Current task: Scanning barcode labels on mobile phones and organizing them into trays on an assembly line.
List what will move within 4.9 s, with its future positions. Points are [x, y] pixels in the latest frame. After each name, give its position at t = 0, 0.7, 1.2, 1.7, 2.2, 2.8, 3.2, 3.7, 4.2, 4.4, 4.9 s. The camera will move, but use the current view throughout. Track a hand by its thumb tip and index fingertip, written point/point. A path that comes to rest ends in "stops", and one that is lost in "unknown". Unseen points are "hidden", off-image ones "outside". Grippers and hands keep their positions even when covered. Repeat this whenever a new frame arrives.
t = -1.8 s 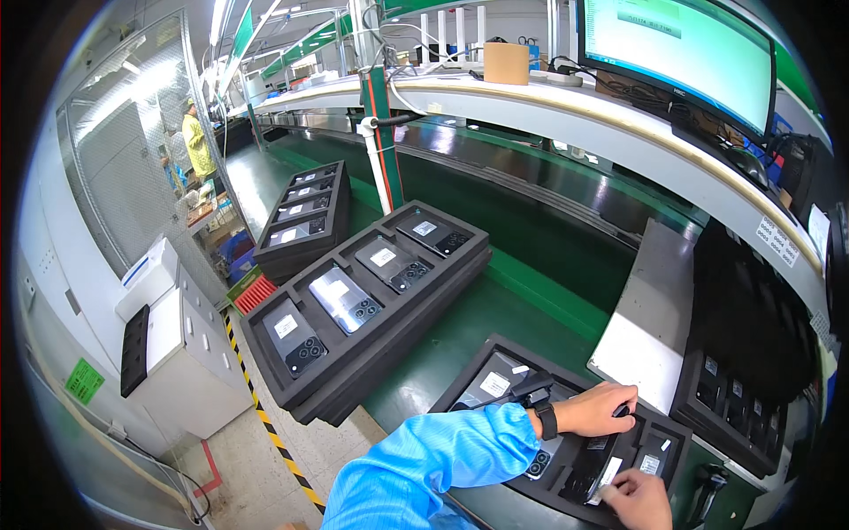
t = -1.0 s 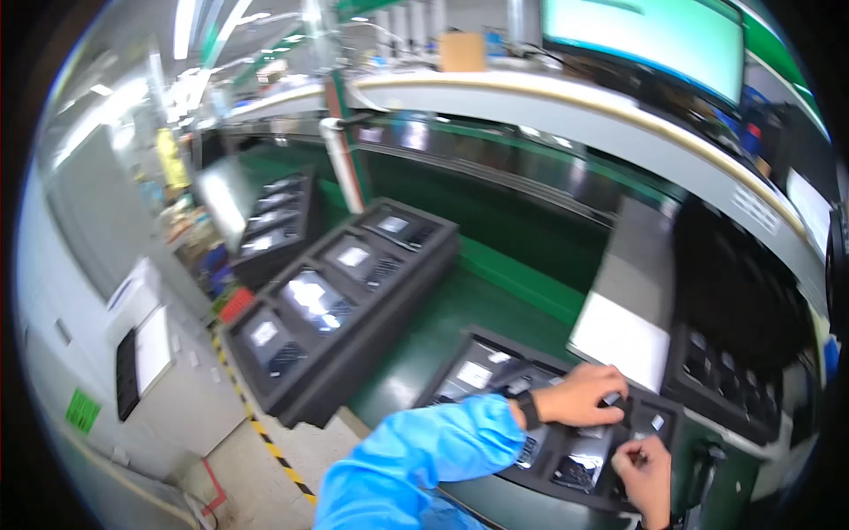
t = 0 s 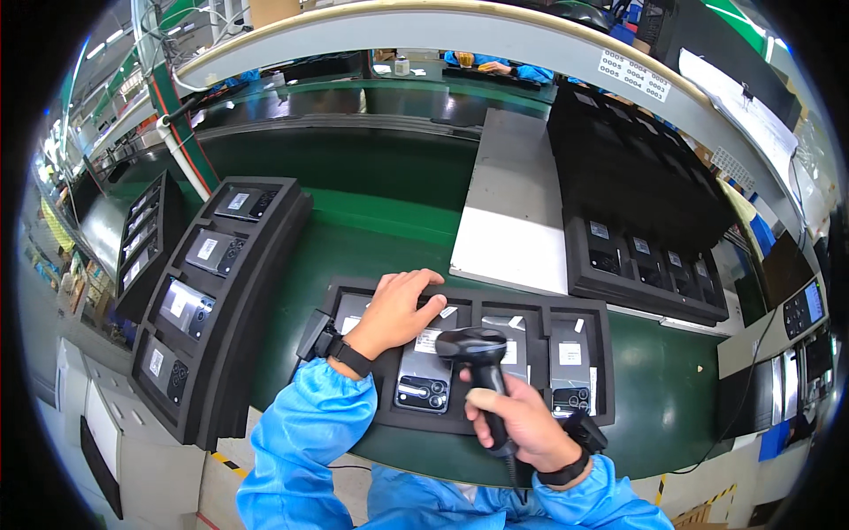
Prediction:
black handheld barcode scanner: [483, 371] [662, 375] [665, 365] [664, 363] [665, 361] [664, 360] [665, 361] [664, 372] stops
labeled gray smartphone: [426, 364] [426, 364] [426, 364] [482, 375] [470, 377] stops
white barcode label: hidden hidden hidden hidden hidden hidden hidden [798, 370] [803, 369] [759, 384] [493, 393]
left hand: [442, 301]/[438, 283] [434, 294]/[428, 289] [483, 314]/[479, 308] [500, 336]/[497, 330] [492, 317]/[479, 316] [489, 317]/[477, 316] [487, 317]/[476, 316] [487, 314]/[481, 314] [490, 315]/[486, 314] [491, 316]/[486, 315] [497, 314]/[483, 315]
right hand: [476, 396]/[464, 378] [646, 395]/[649, 382] [651, 379]/[653, 378] [651, 378]/[653, 378] [652, 378]/[654, 380] [652, 378]/[654, 380] [651, 378]/[654, 379] [793, 360]/[786, 353] [793, 363]/[789, 371] [751, 383]/[741, 386] [496, 412]/[511, 421]

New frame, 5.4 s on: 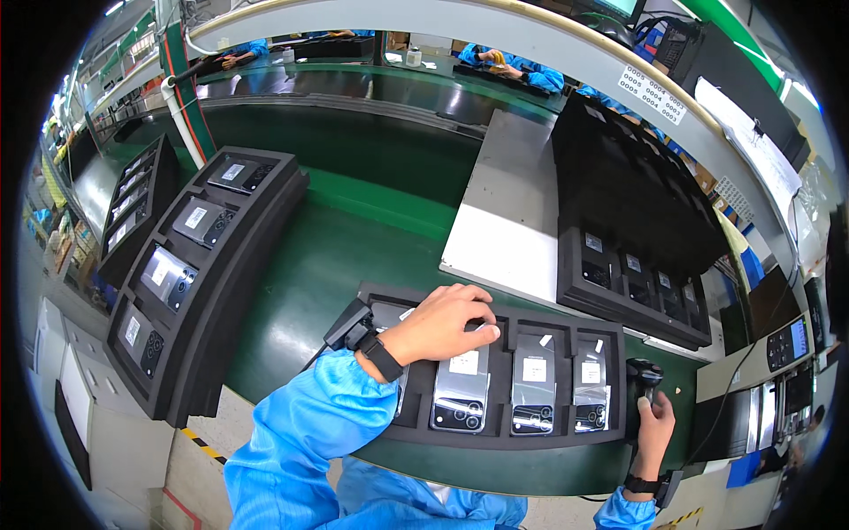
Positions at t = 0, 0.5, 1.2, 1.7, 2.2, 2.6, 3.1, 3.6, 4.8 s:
black handheld barcode scanner: [646, 383] [562, 374] [510, 389] [658, 388] [651, 381] [651, 380] [651, 380] [652, 380] [650, 390]
labeled gray smartphone: [390, 358] [390, 358] [390, 358] [383, 366] [360, 359] [360, 362] stops
left hand: [491, 335]/[489, 322] [408, 292]/[407, 285] [417, 308]/[409, 279] [416, 324]/[413, 281] [378, 300]/[380, 299] [384, 298]/[380, 303] [379, 300]/[378, 299] [379, 300]/[371, 297] [382, 295]/[374, 286]
right hand: [645, 402]/[657, 394] [573, 386]/[539, 372] [514, 421]/[506, 405] [644, 402]/[646, 400] [640, 393]/[641, 397] [640, 393]/[641, 395] [641, 393]/[641, 395] [641, 393]/[641, 396] [780, 389]/[772, 382]

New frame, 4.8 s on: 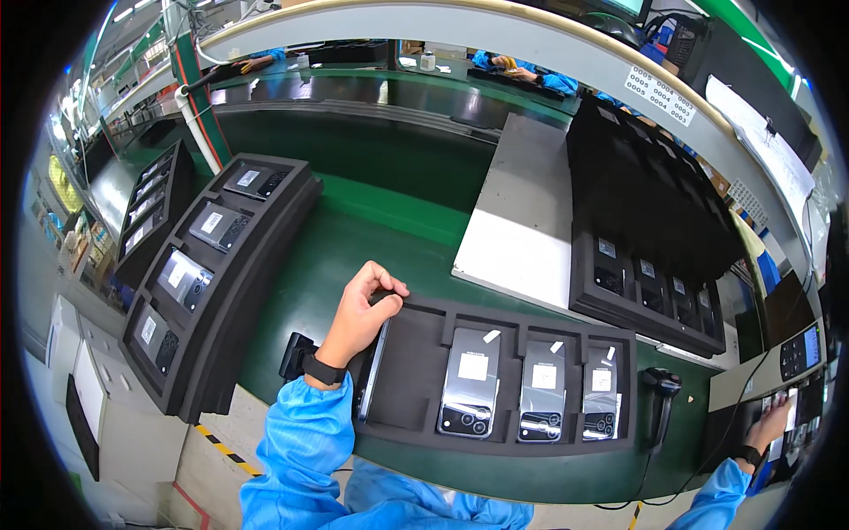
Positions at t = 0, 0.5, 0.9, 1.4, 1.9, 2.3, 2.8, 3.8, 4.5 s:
black foam phone tray: [504, 379] [504, 379] [504, 379] [504, 379] [504, 379] [504, 380] [584, 367] [671, 293] [672, 293]
labeled gray smartphone: [543, 390] [543, 390] [543, 390] [543, 390] [543, 390] [543, 390] [583, 383] [685, 298] [685, 298]
labeled gray smartphone: [471, 382] [471, 382] [471, 382] [471, 382] [471, 382] [471, 382] [513, 371] [647, 278] [646, 279]
labeled gray smartphone: [371, 368] [374, 368] [377, 366] [380, 367] [397, 372] [391, 367] [411, 349] [593, 256] [591, 257]
white barcode label: [791, 408] [723, 392] [416, 381] [401, 391] [416, 397] [416, 397] [433, 388] [612, 276] [610, 277]
left hand: [394, 299]/[386, 290] [400, 301]/[402, 292] [401, 301]/[406, 291] [409, 304]/[412, 295] [432, 329]/[418, 286] [361, 340]/[359, 302] [303, 316]/[338, 303] [565, 241]/[572, 246] [576, 252]/[575, 243]
right hand: [792, 398]/[785, 391] [713, 402]/[702, 413] [424, 405]/[444, 418] [416, 393]/[412, 349] [594, 403]/[611, 372] [619, 430]/[637, 416] [684, 420]/[680, 396] [724, 340]/[721, 339] [727, 350]/[716, 342]

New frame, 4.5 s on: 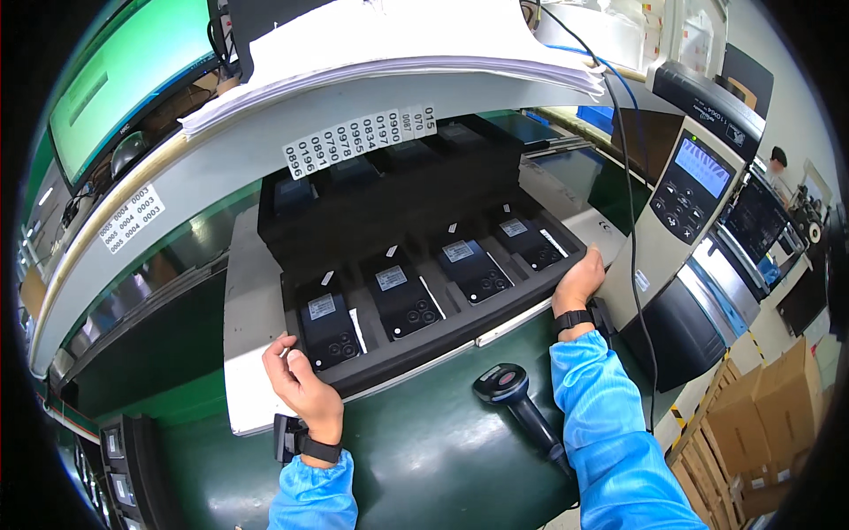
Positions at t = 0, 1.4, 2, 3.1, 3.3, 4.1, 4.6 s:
black foam phone tray: [438, 286] [439, 283] [400, 296] stops
black foam phone tray: [125, 506] [125, 506] [125, 506] [150, 501] [154, 507] [146, 523] outside
labeled gray smartphone: [471, 268] [469, 261] [449, 278] stops
labeled gray smartphone: [114, 444] [114, 444] [114, 444] [126, 430] [120, 440] [110, 459] [207, 450]
left hand: [290, 353]/[290, 339] [332, 377]/[308, 366] unknown
right hand: [595, 245]/[577, 247] [568, 261]/[570, 250] [512, 446]/[505, 450] [410, 477]/[406, 475] [409, 478]/[405, 476] [404, 479]/[399, 477] [359, 467]/[337, 457]

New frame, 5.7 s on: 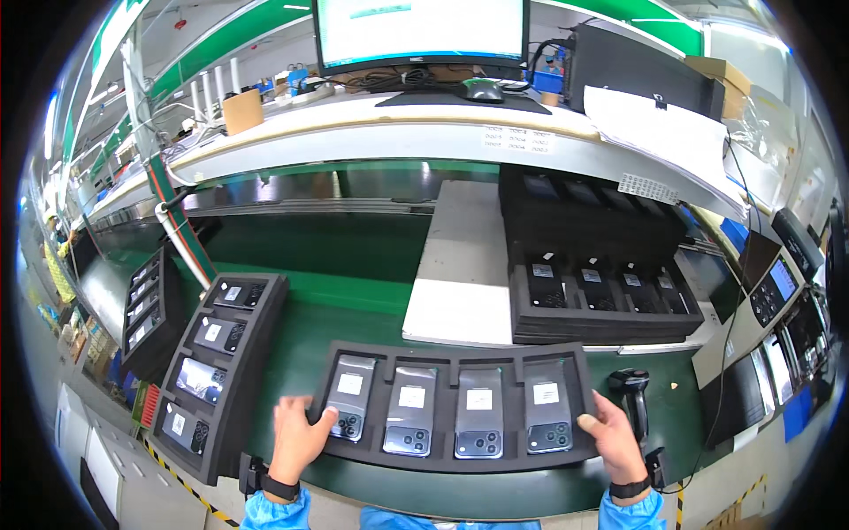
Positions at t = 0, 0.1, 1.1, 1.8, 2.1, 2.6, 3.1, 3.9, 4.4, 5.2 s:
black handheld barcode scanner: [633, 397] [633, 397] [587, 427] [575, 412] [571, 408] [579, 416] [647, 396] [642, 390] [640, 391] [642, 401]
labeled gray smartphone: [547, 404] [546, 406] [543, 412] [543, 412] [543, 412] [543, 412] [543, 412] [537, 420] [537, 414] [538, 412]
left hand: [332, 411]/[309, 395] [358, 397]/[339, 369] [550, 388]/[551, 370] [556, 385]/[554, 368] [553, 384]/[554, 368] [556, 383]/[561, 368] [565, 385]/[563, 369] [547, 370]/[544, 362] [535, 366]/[531, 364] [537, 367]/[531, 371]
right hand: [580, 418]/[582, 390] [582, 422]/[597, 393] [585, 438]/[575, 440] [584, 421]/[576, 436] [578, 421]/[570, 424] [582, 425]/[576, 436] [639, 410]/[644, 407] [630, 402]/[642, 399] [627, 401]/[637, 405] [711, 370]/[727, 359]

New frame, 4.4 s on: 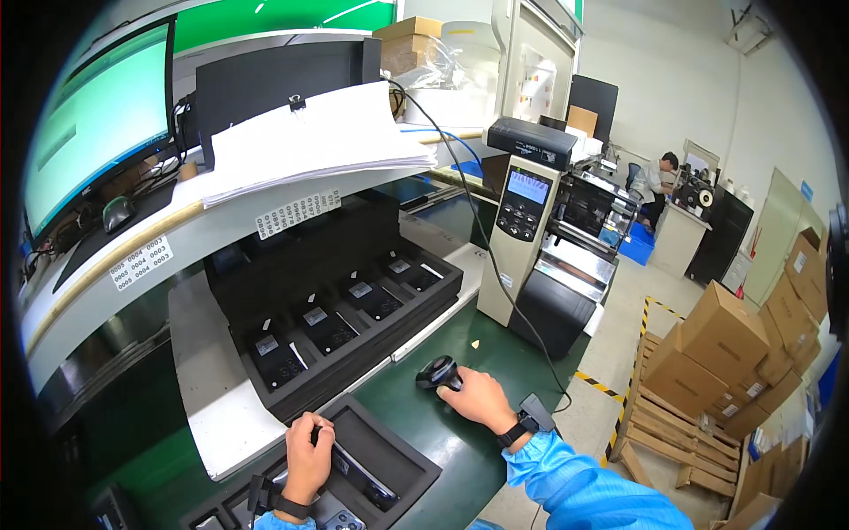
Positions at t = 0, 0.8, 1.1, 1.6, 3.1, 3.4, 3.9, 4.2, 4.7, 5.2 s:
black handheld barcode scanner: [444, 378] [452, 385] [452, 385] [452, 385] [452, 385] [454, 376] [353, 493] [382, 455] [444, 379] [435, 384]
left hand: [329, 430]/[325, 430] [331, 430]/[331, 436] [332, 431]/[332, 435] [327, 432]/[313, 403] [362, 438]/[345, 413] [359, 444]/[344, 412] [302, 468]/[294, 448] [313, 467]/[306, 449] [312, 466]/[306, 451] [170, 438]/[147, 424]
right hand: [442, 390]/[457, 383] [503, 309]/[515, 287] [560, 247]/[558, 242] [558, 247]/[554, 242] [446, 436]/[465, 427] [461, 389]/[458, 348] [366, 513]/[347, 461] [393, 464]/[372, 423] [454, 392]/[442, 353] [444, 396]/[437, 358]

